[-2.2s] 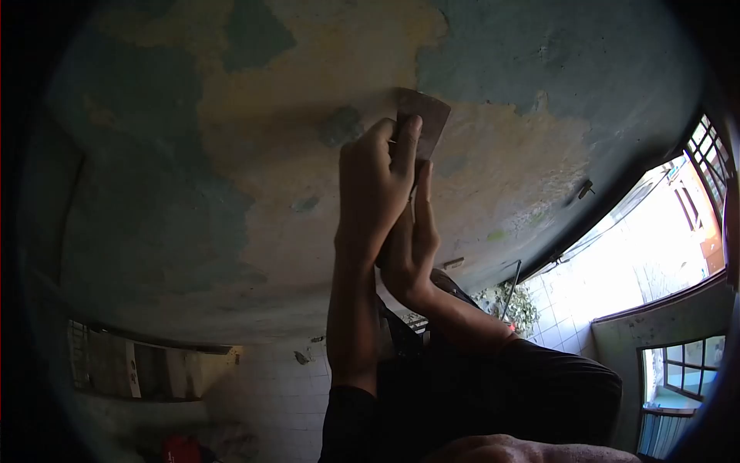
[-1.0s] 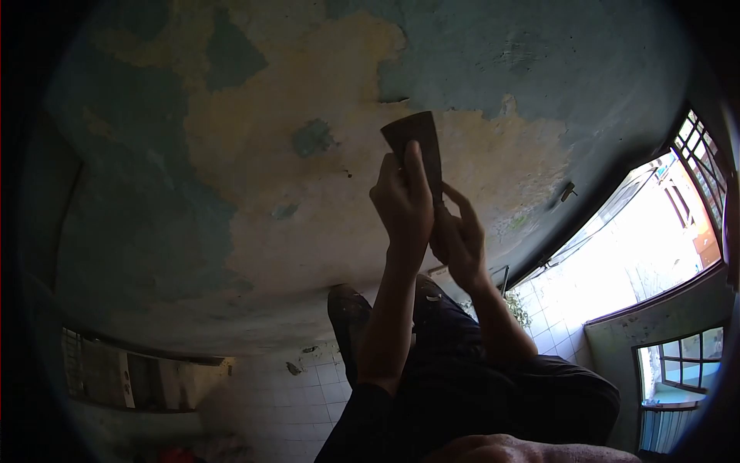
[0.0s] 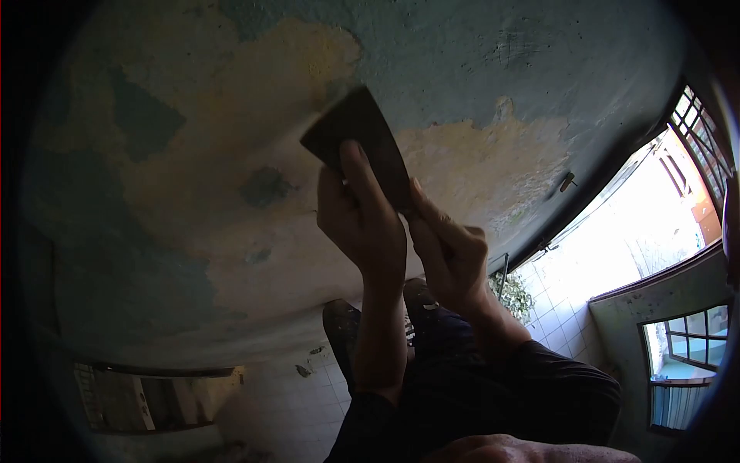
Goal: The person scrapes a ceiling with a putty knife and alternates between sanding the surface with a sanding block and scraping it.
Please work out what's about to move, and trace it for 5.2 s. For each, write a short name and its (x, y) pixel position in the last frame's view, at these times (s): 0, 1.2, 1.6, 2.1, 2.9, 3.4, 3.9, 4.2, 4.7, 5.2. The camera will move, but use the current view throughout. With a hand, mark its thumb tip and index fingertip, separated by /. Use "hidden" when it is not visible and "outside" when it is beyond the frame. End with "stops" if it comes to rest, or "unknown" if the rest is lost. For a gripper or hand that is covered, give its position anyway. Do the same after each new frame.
metal putty knife with wooden handle: (387, 174) (389, 184) (409, 208) (399, 187) (406, 194) (414, 203) (417, 205) (411, 185) (414, 190) (418, 196)
left hand: (349, 145)/(372, 165) (349, 157)/(372, 178) (378, 185)/(397, 196) (363, 162)/(384, 180) (368, 168)/(394, 186) (382, 179)/(401, 194) (385, 182)/(404, 195) (372, 151)/(395, 173) (379, 162)/(398, 182) (384, 168)/(406, 184)
right hand: (418, 228)/(412, 184) (420, 232)/(413, 189) (436, 250)/(433, 213) (428, 234)/(422, 193) (436, 242)/(431, 204) (441, 248)/(437, 210) (442, 248)/(439, 212) (437, 231)/(434, 190) (440, 237)/(436, 199) (442, 244)/(436, 209)

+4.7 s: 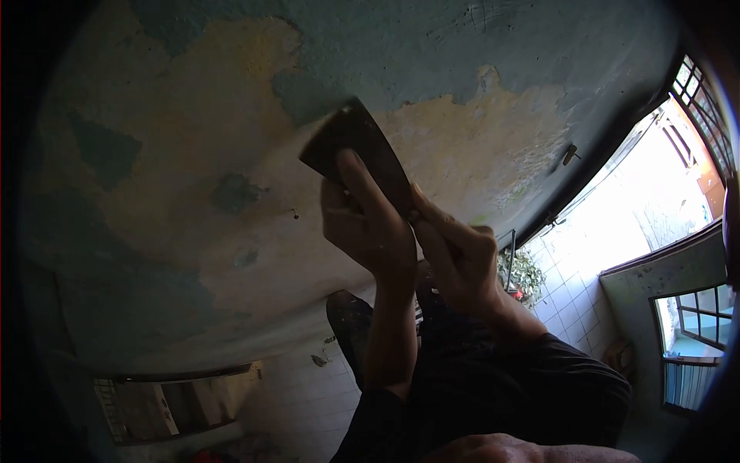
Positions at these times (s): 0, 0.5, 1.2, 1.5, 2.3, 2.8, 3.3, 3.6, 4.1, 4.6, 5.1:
metal putty knife with wooden handle: (391, 179) (396, 185) (402, 184) (404, 183) (396, 170) (408, 189) (423, 190) (448, 218) (421, 260) (379, 283) (434, 277)
left hand: (345, 153)/(373, 171) (351, 159)/(382, 173) (360, 160)/(381, 170) (367, 159)/(388, 172) (352, 142)/(372, 155) (374, 165)/(386, 174) (399, 181)/(409, 197) (421, 228)/(419, 218) (428, 297)/(430, 292) (364, 301)/(394, 313) (414, 307)/(425, 328)
right hand: (425, 228)/(417, 186) (428, 235)/(419, 197) (433, 232)/(426, 194) (437, 231)/(431, 193) (433, 222)/(425, 180) (437, 231)/(432, 196) (447, 228)/(444, 191) (460, 253)/(448, 245) (434, 299)/(424, 283) (449, 249)/(446, 232) (422, 290)/(425, 305)

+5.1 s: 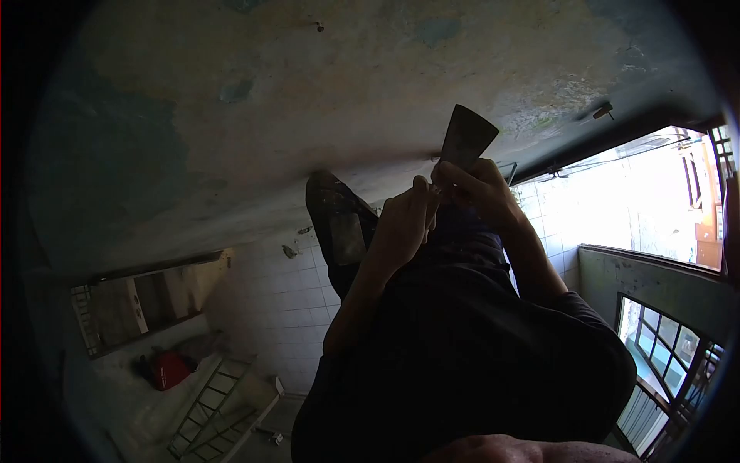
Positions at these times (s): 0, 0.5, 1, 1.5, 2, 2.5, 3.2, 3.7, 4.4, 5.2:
metal putty knife with wooden handle: (458, 156) (450, 166) (471, 149) (441, 137) (469, 93) (458, 95) (407, 121) (369, 131) (367, 140) (328, 136)
dark rectangular sanding block: (346, 237) (352, 228) (391, 193) (413, 188) (445, 197) (452, 196) (431, 178) (428, 152) (439, 29) (419, 17)
left hand: (427, 185)/(432, 215) (356, 230)/(333, 220) (390, 181)/(386, 183) (411, 179)/(416, 169) (450, 189)/(448, 180) (444, 176)/(439, 180) (413, 173)/(419, 176) (393, 180)/(397, 163) (363, 187)/(373, 170) (328, 169)/(348, 168)
right hand: (443, 167)/(440, 187) (451, 173)/(451, 182) (482, 169)/(471, 158) (453, 157)/(443, 152) (463, 99)/(454, 108) (456, 95)/(447, 108) (430, 165)/(421, 149) (433, 169)/(438, 138) (441, 62)/(424, 44) (424, 57)/(405, 41)

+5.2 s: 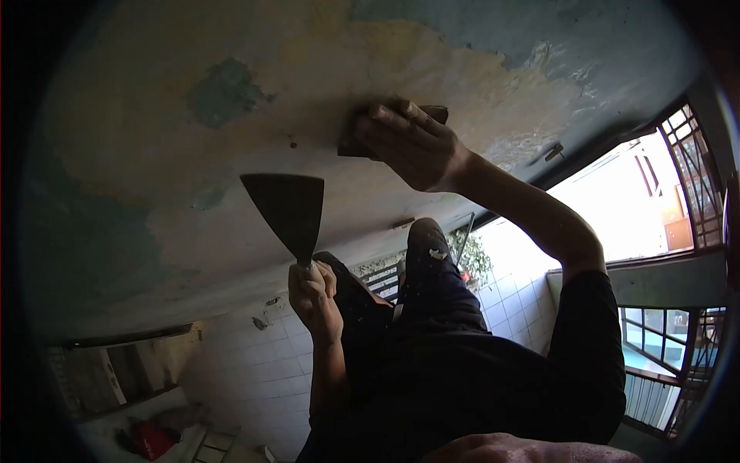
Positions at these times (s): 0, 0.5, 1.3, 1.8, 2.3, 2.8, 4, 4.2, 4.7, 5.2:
metal putty knife with wooden handle: (301, 243) (296, 249) (243, 186) (268, 217) (329, 181) (317, 186) stops
dark rectangular sanding block: (387, 131) (449, 124) (399, 130) (453, 138) (456, 139) (447, 144) (411, 146) (423, 149) (399, 137) (421, 146)
left hand: (306, 279)/(323, 271) (290, 269)/(304, 278) (254, 209)/(249, 217) (212, 254)/(202, 238) (317, 173)/(273, 144) (313, 163)/(284, 131) (217, 136)/(159, 120) (227, 142)/(161, 124) (250, 127)/(160, 118) (247, 127)/(161, 124)
right hand: (386, 153)/(368, 140) (434, 133)/(423, 126) (397, 151)/(384, 136) (445, 150)/(437, 136) (441, 151)/(444, 134) (432, 160)/(433, 144) (393, 155)/(393, 142) (411, 160)/(408, 149) (388, 153)/(383, 138) (414, 158)/(402, 148)

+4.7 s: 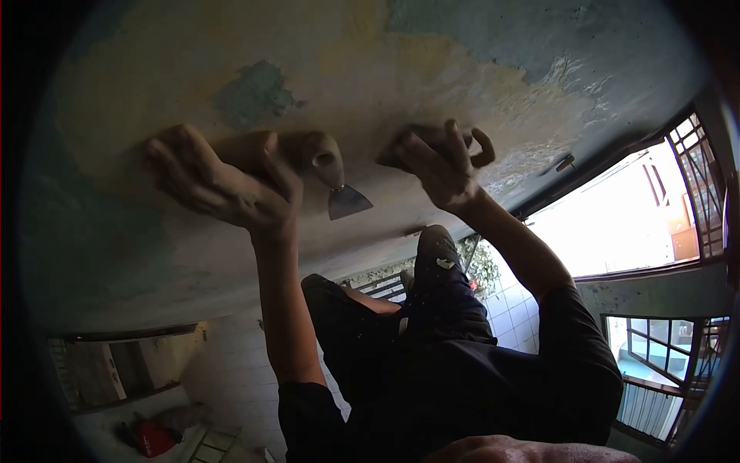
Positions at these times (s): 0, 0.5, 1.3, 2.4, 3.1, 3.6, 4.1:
dark rectangular sanding block: (419, 147) (439, 156) (432, 141) (448, 156) (453, 153) (431, 145) (451, 151)
left hand: (276, 133)/(182, 118) (272, 132)/(183, 124) (273, 128)/(193, 115) (273, 129)/(197, 121) (291, 131)/(201, 115) (276, 130)/(199, 121) (268, 129)/(193, 125)
right hand: (407, 162)/(403, 148) (431, 168)/(421, 157) (423, 160)/(417, 144) (428, 168)/(423, 158) (441, 163)/(433, 151) (423, 167)/(416, 147) (437, 168)/(431, 148)

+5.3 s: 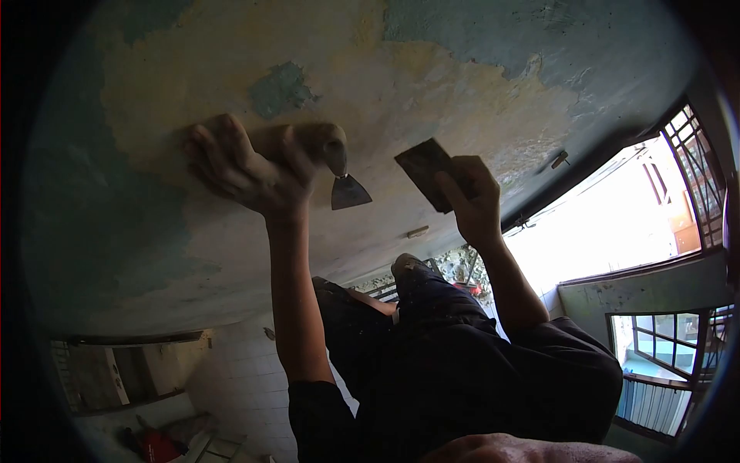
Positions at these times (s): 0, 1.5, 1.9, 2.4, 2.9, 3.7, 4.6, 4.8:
dark rectangular sanding block: (431, 175) (446, 149) (433, 134) (441, 144) (414, 146) (437, 149) (425, 147) (405, 141)
right hand: (440, 180)/(444, 164) (428, 161)/(434, 145) (420, 152)/(417, 137) (430, 158)/(422, 143) (405, 161)/(400, 149) (423, 162)/(417, 150) (419, 166)/(413, 150) (403, 160)/(397, 147)

